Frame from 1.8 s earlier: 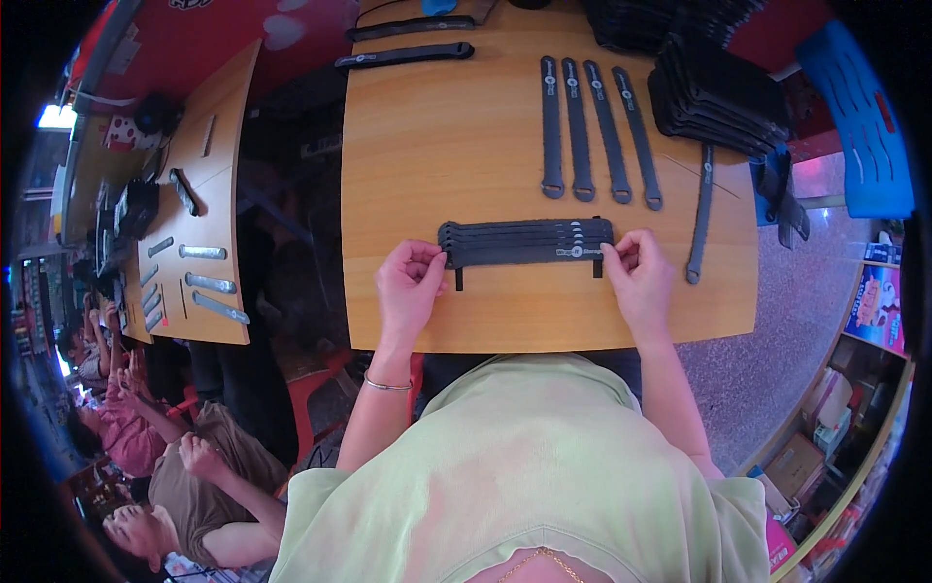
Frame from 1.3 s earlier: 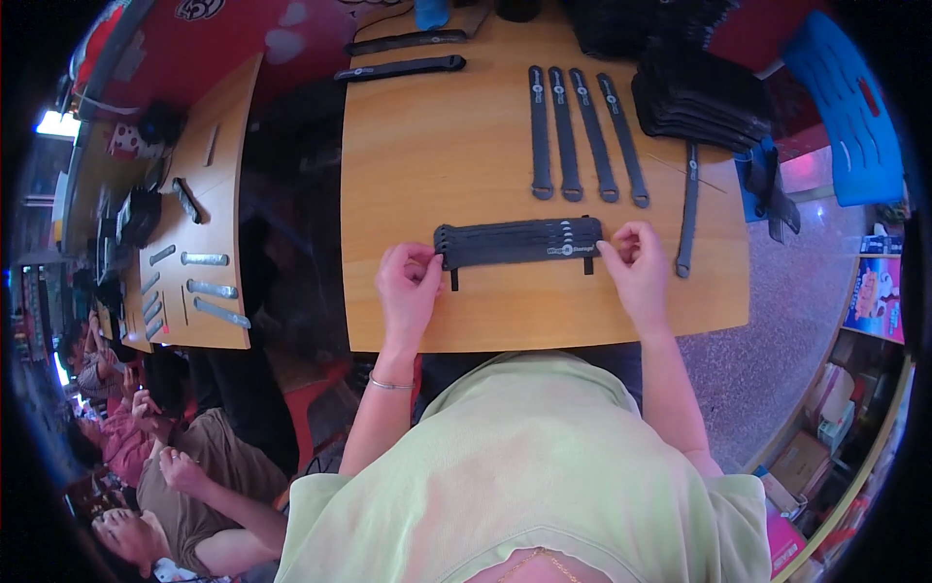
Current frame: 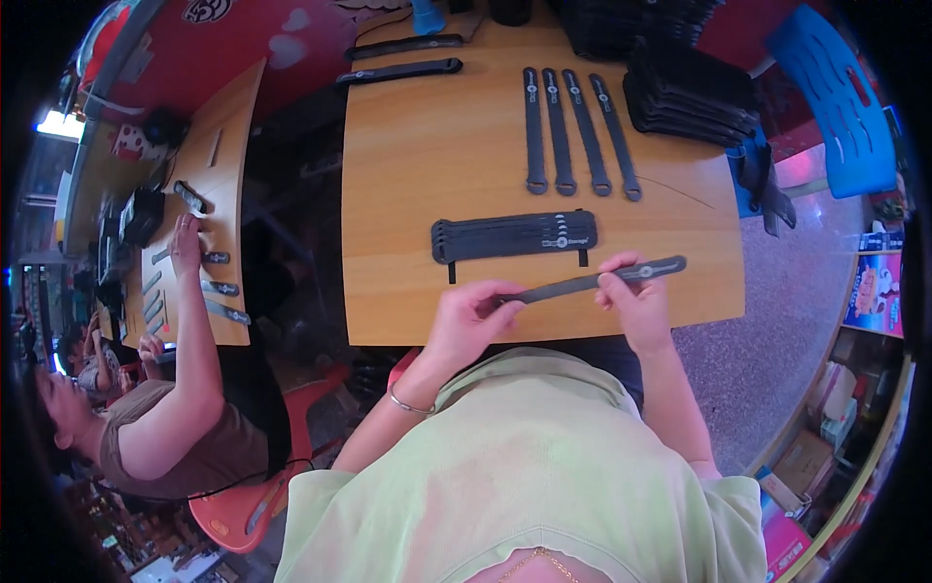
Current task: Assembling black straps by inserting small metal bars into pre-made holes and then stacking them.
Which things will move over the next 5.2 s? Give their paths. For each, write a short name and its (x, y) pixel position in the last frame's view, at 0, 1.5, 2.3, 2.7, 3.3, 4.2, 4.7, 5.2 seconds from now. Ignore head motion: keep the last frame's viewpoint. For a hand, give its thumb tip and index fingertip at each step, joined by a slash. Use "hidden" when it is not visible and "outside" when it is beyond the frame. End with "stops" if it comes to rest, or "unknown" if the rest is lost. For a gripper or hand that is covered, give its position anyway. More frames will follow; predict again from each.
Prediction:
black strap with white logo: (580, 284) (516, 257) stops
left hand: (520, 304)/(523, 289) (440, 257)/(437, 253) stops
right hand: (602, 275)/(606, 264) (599, 243)/(609, 233) (596, 243)/(610, 235) (597, 244)/(611, 239) (594, 244)/(610, 246) unknown

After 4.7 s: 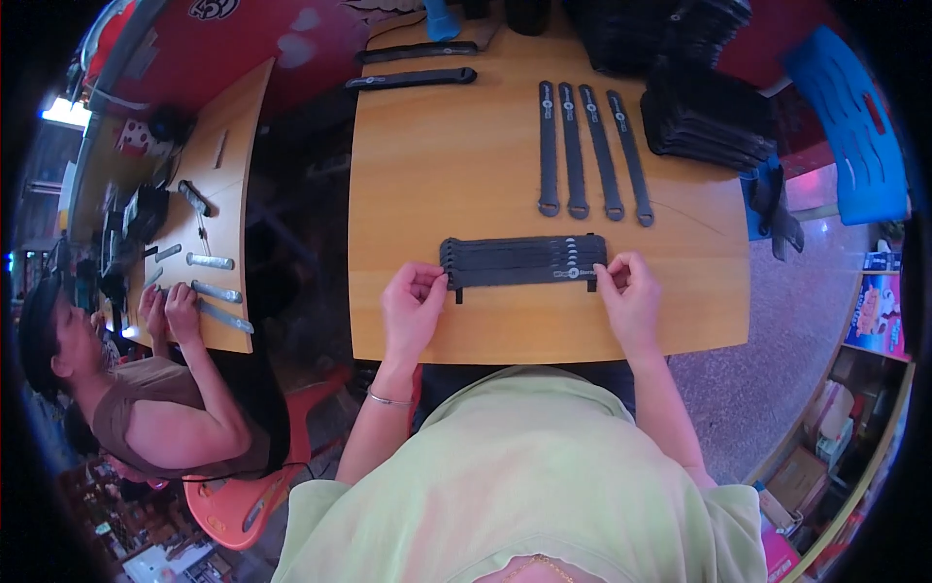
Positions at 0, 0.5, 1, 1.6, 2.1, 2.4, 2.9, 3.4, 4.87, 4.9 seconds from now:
black strap with white logo: (548, 147) (548, 147) (548, 147) (548, 147) (548, 147) (543, 145) (477, 154) (565, 310) (526, 286) (526, 286)
left hand: (447, 274)/(443, 270) (448, 274)/(444, 270) (447, 272)/(442, 270) (551, 304)/(554, 250) (575, 271)/(576, 231) (548, 188)/(534, 142) (477, 199)/(459, 163) (504, 310)/(517, 297) (447, 279)/(442, 276) (448, 279)/(442, 276)
right hand: (602, 264)/(617, 270) (604, 264)/(619, 271) (601, 265)/(616, 270) (606, 267)/(617, 251) (621, 261)/(629, 248) (618, 263)/(624, 251) (615, 263)/(618, 258) (618, 292)/(628, 239) (608, 278)/(620, 272) (608, 278)/(620, 271)

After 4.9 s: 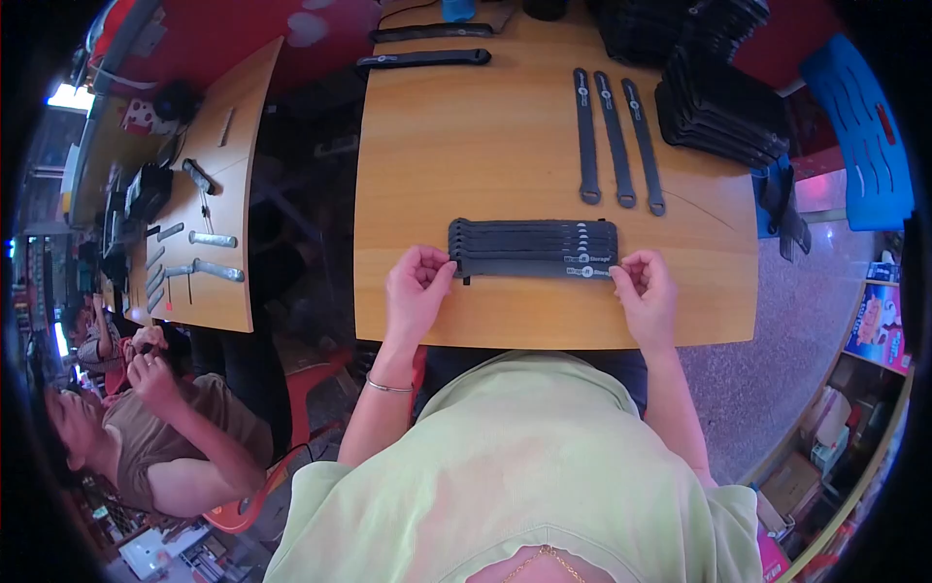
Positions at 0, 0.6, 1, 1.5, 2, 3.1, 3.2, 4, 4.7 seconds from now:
black strap with white logo: (587, 136) (587, 136) (587, 136) (587, 136) (587, 136) (587, 136) (587, 136) (566, 126) (571, 318)
right hand: (617, 266)/(629, 259) (613, 260)/(629, 259) (612, 258)/(630, 260) (611, 258)/(630, 260) (613, 257)/(631, 259) (612, 259)/(629, 260) (613, 260)/(631, 255) (634, 259)/(640, 254) (631, 289)/(642, 230)

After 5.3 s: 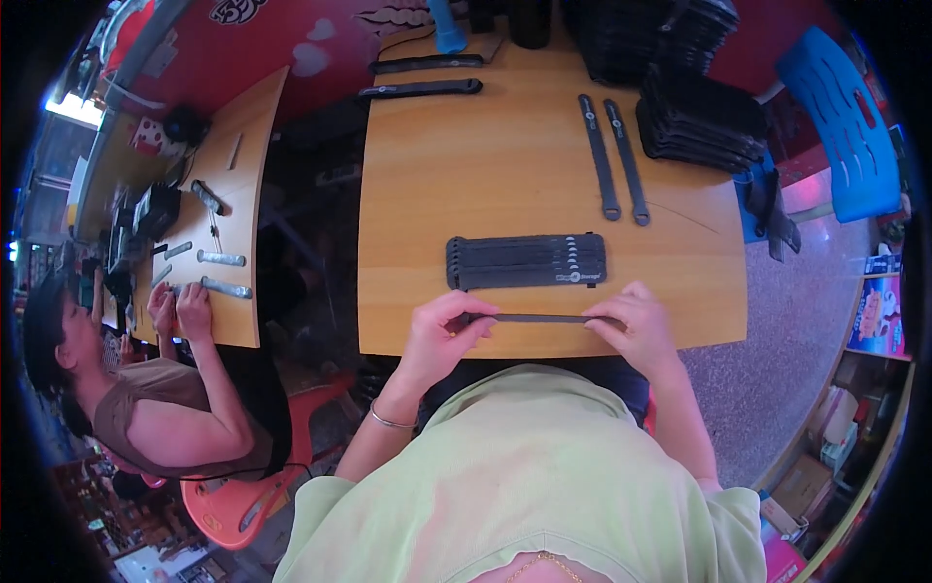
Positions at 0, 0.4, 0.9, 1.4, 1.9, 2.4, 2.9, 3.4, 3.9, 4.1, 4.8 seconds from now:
black strap with white logo: (540, 318) (528, 305) (531, 288) stops
left hand: (489, 318)/(499, 309) (466, 309)/(470, 295) (455, 290)/(455, 281) (456, 285)/(454, 280) stops
right hand: (600, 324)/(598, 308) (605, 299)/(602, 290) (610, 281)/(612, 272) (611, 277)/(617, 269) (611, 276)/(623, 272) stops

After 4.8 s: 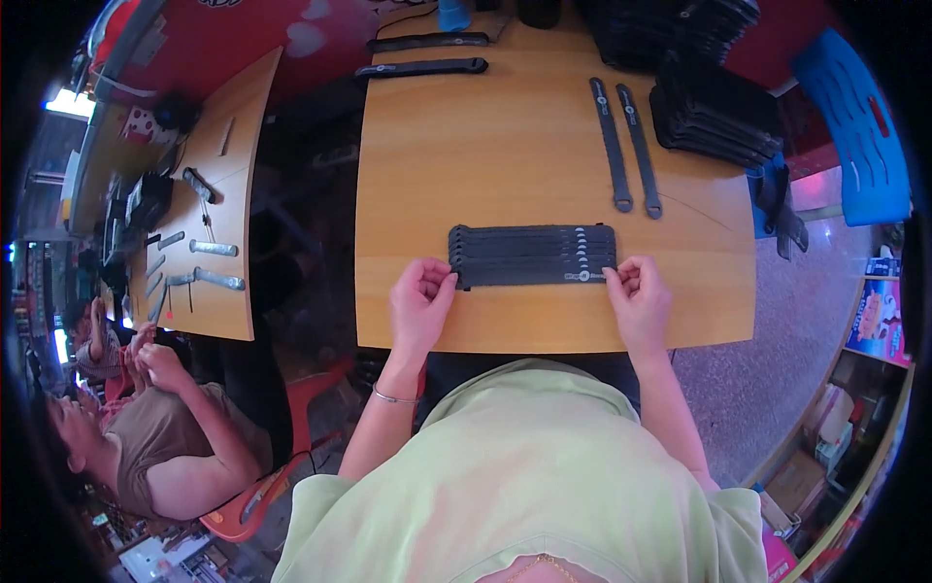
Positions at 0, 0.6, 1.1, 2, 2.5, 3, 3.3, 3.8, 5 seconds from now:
black strap with white logo: (612, 144) (612, 144) (612, 144) (579, 136) (596, 200) (551, 303) (534, 291) stops
left hand: (457, 273)/(450, 269) (457, 273)/(451, 268) (453, 273)/(449, 268) (568, 179)/(571, 162) (534, 233)/(547, 214) (491, 311)/(496, 299) (462, 294)/(465, 283) (456, 281)/(453, 273) (455, 279)/(449, 264)
right hand: (612, 267)/(628, 268) (612, 267)/(628, 270) (611, 267)/(629, 267) (628, 265)/(639, 261) (625, 271)/(647, 229) (625, 294)/(623, 283) (621, 281)/(617, 274) (617, 279)/(625, 272) (612, 275)/(627, 273)

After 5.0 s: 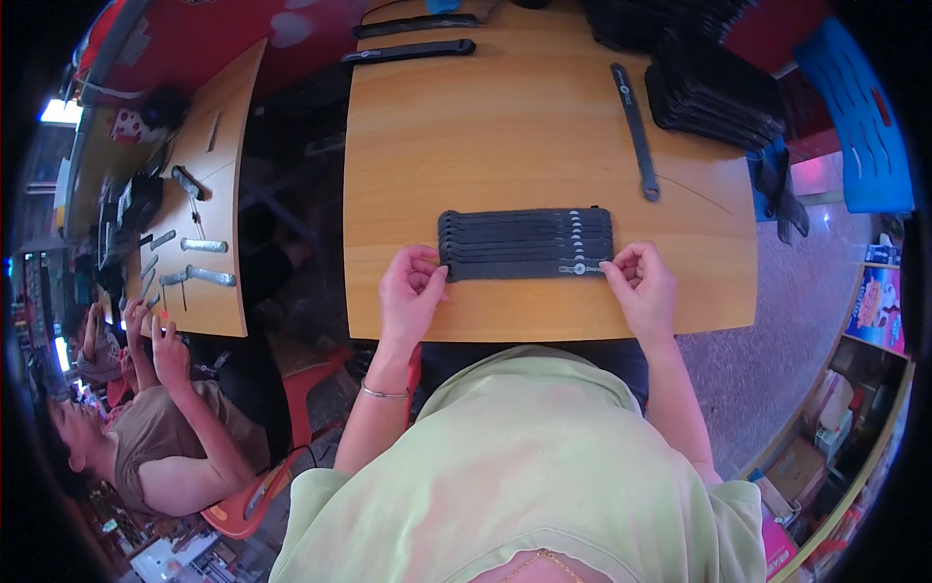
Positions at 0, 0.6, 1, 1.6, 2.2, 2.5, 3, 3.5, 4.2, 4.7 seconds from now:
black strap with white logo: (638, 130) (638, 130) (638, 130) (638, 130) (623, 132) (607, 160) (582, 296) (529, 289) (529, 277) (527, 276)
left hand: (448, 266)/(441, 251) (447, 265)/(440, 252) (448, 265)/(439, 254) (448, 266)/(440, 257) (435, 267)/(426, 258) (461, 272)/(450, 253) (505, 308)/(509, 297) (453, 294)/(456, 283) (448, 275)/(444, 269) (449, 272)/(444, 269)
right hand: (610, 260)/(625, 257) (609, 258)/(625, 259) (607, 258)/(625, 257) (610, 255)/(627, 252) (643, 172)/(657, 158) (599, 201)/(600, 177) (583, 290)/(591, 281) (614, 280)/(611, 268) (617, 270)/(622, 260) (614, 269)/(626, 266)

